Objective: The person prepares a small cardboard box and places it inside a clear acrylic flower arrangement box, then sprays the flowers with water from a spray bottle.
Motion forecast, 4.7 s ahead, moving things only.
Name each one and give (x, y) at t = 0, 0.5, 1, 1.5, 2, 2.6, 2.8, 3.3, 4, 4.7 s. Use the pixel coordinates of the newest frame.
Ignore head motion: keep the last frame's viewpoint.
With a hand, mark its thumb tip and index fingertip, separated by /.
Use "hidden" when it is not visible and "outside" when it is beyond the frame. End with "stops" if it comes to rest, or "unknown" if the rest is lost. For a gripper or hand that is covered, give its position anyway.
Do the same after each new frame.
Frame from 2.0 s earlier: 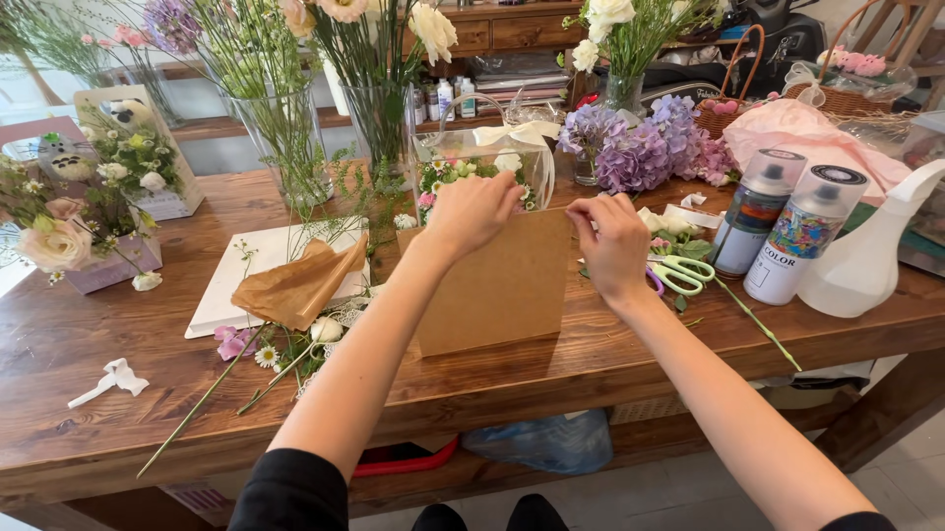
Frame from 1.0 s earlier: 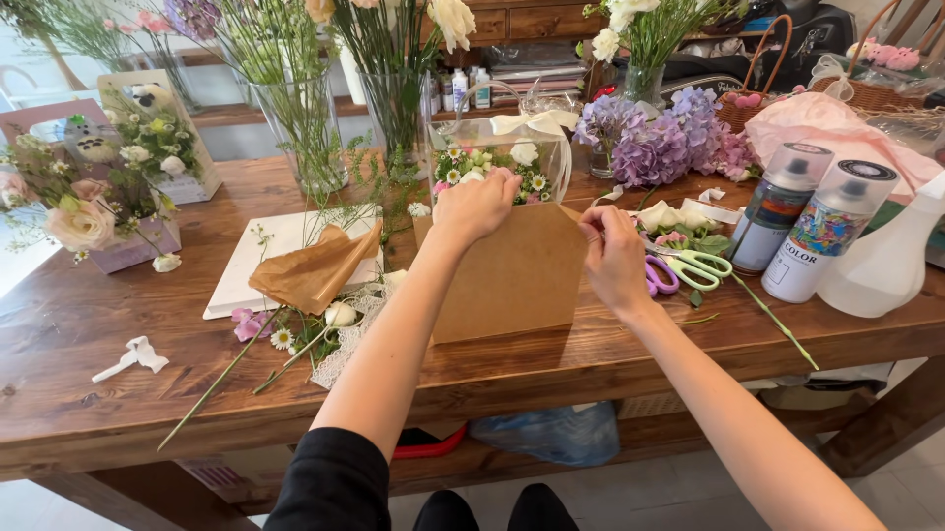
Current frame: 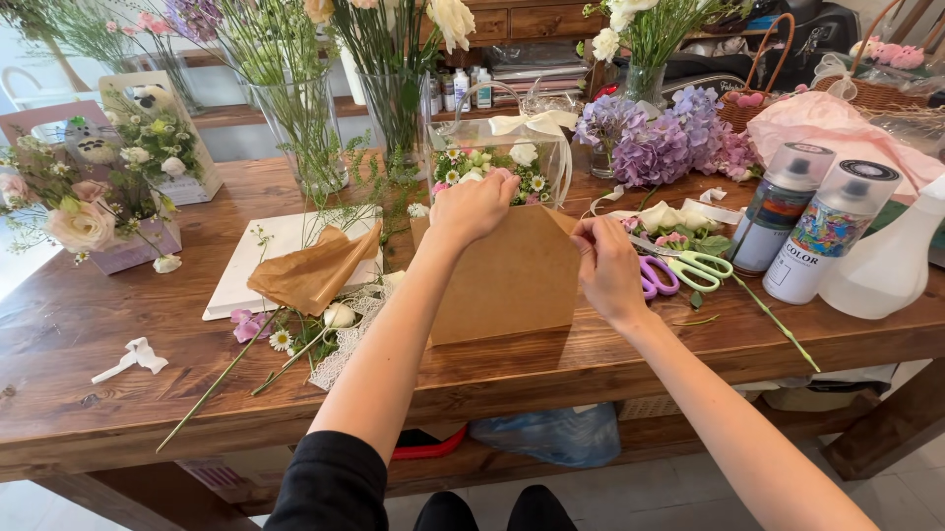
brown paper-backed square panel: (502, 276) (503, 276) (503, 276) (504, 277) (502, 277) (502, 276) (503, 277) (502, 275) (507, 281) (514, 306)
left hand: (517, 178)/(502, 191) (517, 181)/(501, 193) (516, 182)/(503, 193) (515, 182)/(502, 194) (516, 182)/(503, 194) (515, 181)/(503, 193) (515, 181)/(502, 193) (515, 180)/(504, 193) (527, 196)/(514, 212) (398, 290)/(435, 284)
right hand: (573, 234)/(579, 238) (590, 203)/(597, 210) (587, 207)/(594, 211) (585, 213)/(592, 216) (588, 205)/(594, 210) (565, 213)/(593, 190) (542, 212)/(583, 182) (548, 203)/(565, 203) (596, 206)/(573, 208) (629, 268)/(585, 256)

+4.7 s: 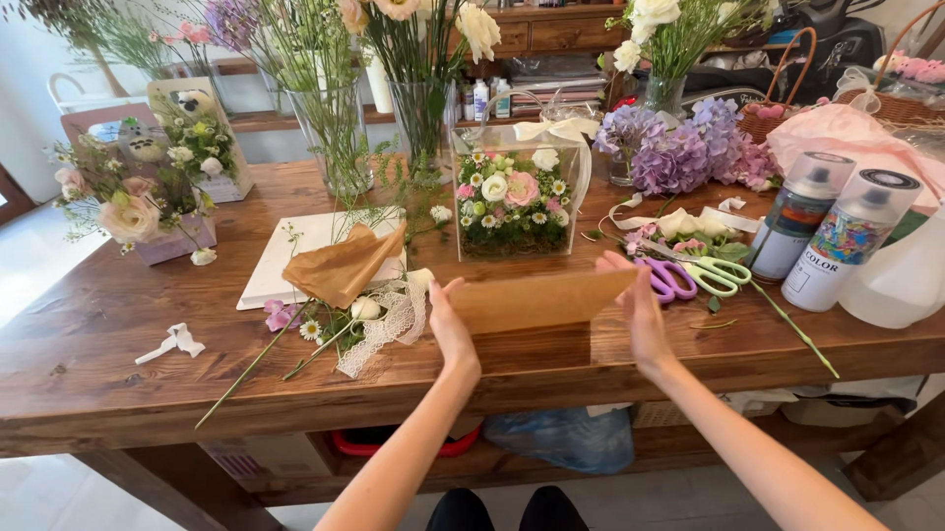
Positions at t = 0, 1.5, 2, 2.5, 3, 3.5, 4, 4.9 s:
brown paper-backed square panel: (537, 301) (520, 212) (512, 205) (516, 204) (516, 204) (566, 211) (725, 214) (468, 261)
left hand: (427, 283)/(461, 279) (449, 222)/(457, 219) (451, 215)/(453, 211) (459, 215)/(454, 208) (459, 218)/(453, 208) (505, 223)/(499, 209) (647, 244)/(643, 191) (383, 244)/(393, 238)
right hand: (650, 266)/(607, 256) (554, 226)/(589, 199) (553, 229)/(582, 195) (562, 229)/(586, 193) (562, 228)/(583, 188) (610, 217)/(636, 202) (802, 216)/(797, 231) (578, 242)/(547, 258)

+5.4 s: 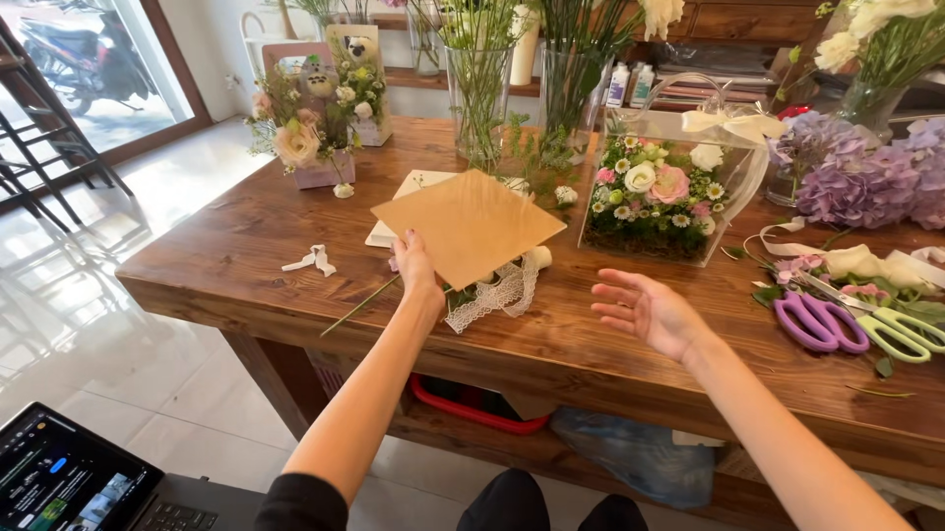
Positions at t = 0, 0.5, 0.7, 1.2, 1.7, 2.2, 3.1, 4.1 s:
left hand: (414, 220)/(414, 220) (434, 215)/(413, 232) (430, 222)/(407, 233) (461, 216)/(457, 208) (641, 322)/(644, 287) (874, 230)/(910, 189) (702, 272)/(690, 267) (568, 341)/(552, 331)
right hand: (626, 271)/(603, 271) (652, 286)/(633, 281) (647, 281)/(629, 278) (673, 297)/(669, 288) (774, 344)/(769, 335) (786, 360)/(783, 346) (776, 390)/(755, 357) (748, 355)/(756, 345)

